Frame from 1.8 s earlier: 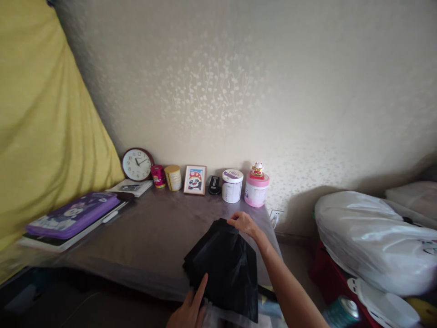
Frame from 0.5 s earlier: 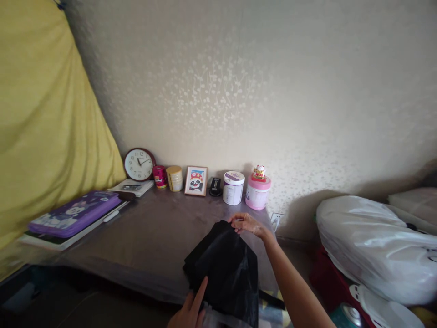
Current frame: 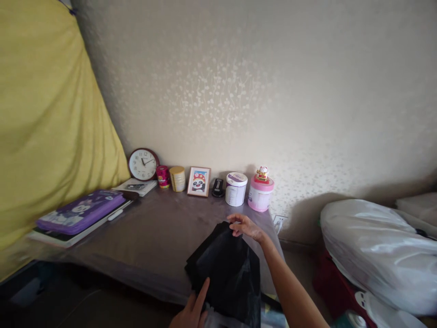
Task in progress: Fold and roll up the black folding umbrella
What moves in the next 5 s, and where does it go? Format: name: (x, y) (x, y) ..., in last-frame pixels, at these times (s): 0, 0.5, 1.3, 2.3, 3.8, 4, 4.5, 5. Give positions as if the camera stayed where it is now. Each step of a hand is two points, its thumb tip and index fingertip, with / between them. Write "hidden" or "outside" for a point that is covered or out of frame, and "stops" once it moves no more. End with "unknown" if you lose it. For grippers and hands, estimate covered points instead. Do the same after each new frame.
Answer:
black folding umbrella: (225, 270) (224, 269) (221, 268) (221, 267) (217, 266) stops
right hand: (229, 225)/(227, 221) (225, 215)/(225, 217) (227, 228)/(224, 221) (260, 258)/(260, 255) (219, 236)/(224, 228) (220, 234)/(223, 229) (215, 252)/(209, 251) (230, 229)/(226, 223)

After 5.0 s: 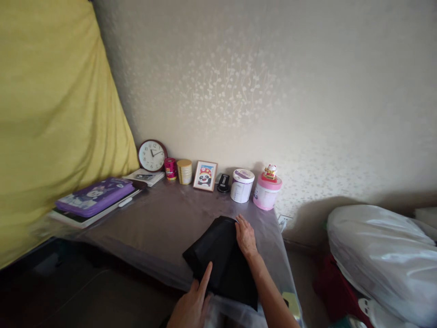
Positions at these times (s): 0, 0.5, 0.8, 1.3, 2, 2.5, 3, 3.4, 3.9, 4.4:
right hand: (235, 224)/(232, 218) (234, 226)/(232, 221) (257, 241)/(255, 238) (258, 246)/(254, 245) (251, 242)/(250, 242) (249, 237)/(247, 241) (248, 235)/(246, 237) (242, 242)/(242, 239) (223, 229)/(229, 222) (218, 224)/(227, 221)

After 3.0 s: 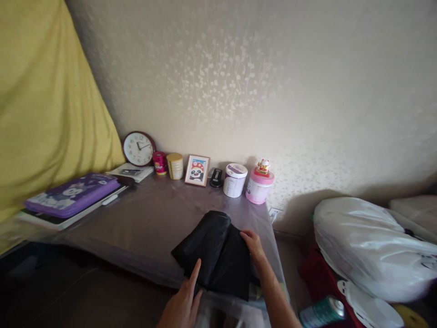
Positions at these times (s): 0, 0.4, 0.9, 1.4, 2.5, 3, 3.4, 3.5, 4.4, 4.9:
black folding umbrella: (214, 251) (212, 250) (209, 254) (206, 253) (204, 252) (208, 252) stops
right hand: (240, 231)/(239, 232) (235, 238)/(234, 235) (216, 226)/(222, 218) (211, 221)/(220, 217) (210, 234)/(205, 229) (247, 235)/(246, 233) (246, 236)/(244, 235) (243, 236)/(242, 236) (241, 235)/(241, 239) (238, 237)/(239, 240)

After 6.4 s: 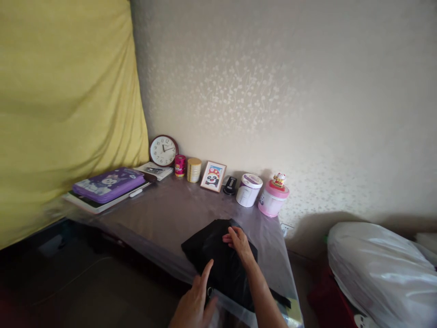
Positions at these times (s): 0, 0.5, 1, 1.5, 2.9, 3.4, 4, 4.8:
black folding umbrella: (220, 258) (219, 256) (219, 256) (220, 254) (271, 292) (257, 290) (240, 272) (239, 273)
left hand: (212, 294)/(210, 261) (213, 292)/(213, 259) (214, 291)/(212, 259) (212, 289)/(210, 261) outside/(230, 273) (224, 300)/(222, 274) (223, 295)/(209, 268) (220, 299)/(212, 266)
right hand: (229, 227)/(229, 227) (222, 245)/(218, 239) (222, 241)/(218, 239) (215, 258)/(209, 254) unknown

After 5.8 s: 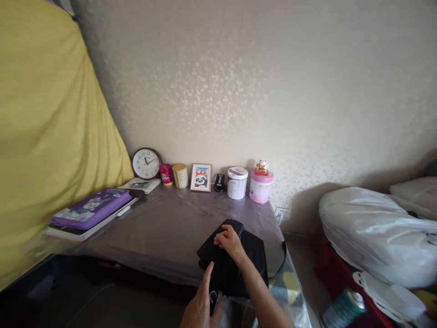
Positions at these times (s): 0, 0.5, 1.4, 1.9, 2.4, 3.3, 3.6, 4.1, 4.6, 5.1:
black folding umbrella: (229, 259) (228, 254) (229, 258) (229, 258) (229, 254) (229, 253) (228, 250) (226, 251) stops
left hand: (219, 296)/(210, 263) (217, 295)/(215, 265) (217, 292)/(209, 264) (217, 291)/(209, 264) (218, 287)/(210, 260) (218, 287)/(209, 261) (218, 282)/(209, 258) (219, 285)/(210, 260) (219, 285)/(210, 261) (221, 290)/(212, 258)
right hand: (218, 235)/(220, 227) (219, 253)/(213, 253) (248, 226)/(243, 222) (265, 246)/(262, 243) (261, 242)/(257, 242) (245, 234)/(245, 229) (249, 233)/(248, 228) (232, 223)/(234, 219) (219, 227)/(222, 221) (220, 232)/(218, 225)

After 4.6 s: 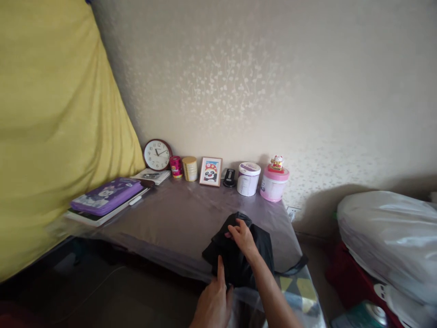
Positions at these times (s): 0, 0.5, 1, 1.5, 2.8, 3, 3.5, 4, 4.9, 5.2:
left hand: (229, 285)/(219, 258) (232, 291)/(223, 256) (227, 285)/(224, 261) (226, 283)/(219, 266) (228, 288)/(226, 269) (227, 286)/(222, 259) stops
right hand: (229, 225)/(232, 219) (231, 230)/(228, 222) (229, 236)/(223, 231) (229, 254)/(222, 247) unknown

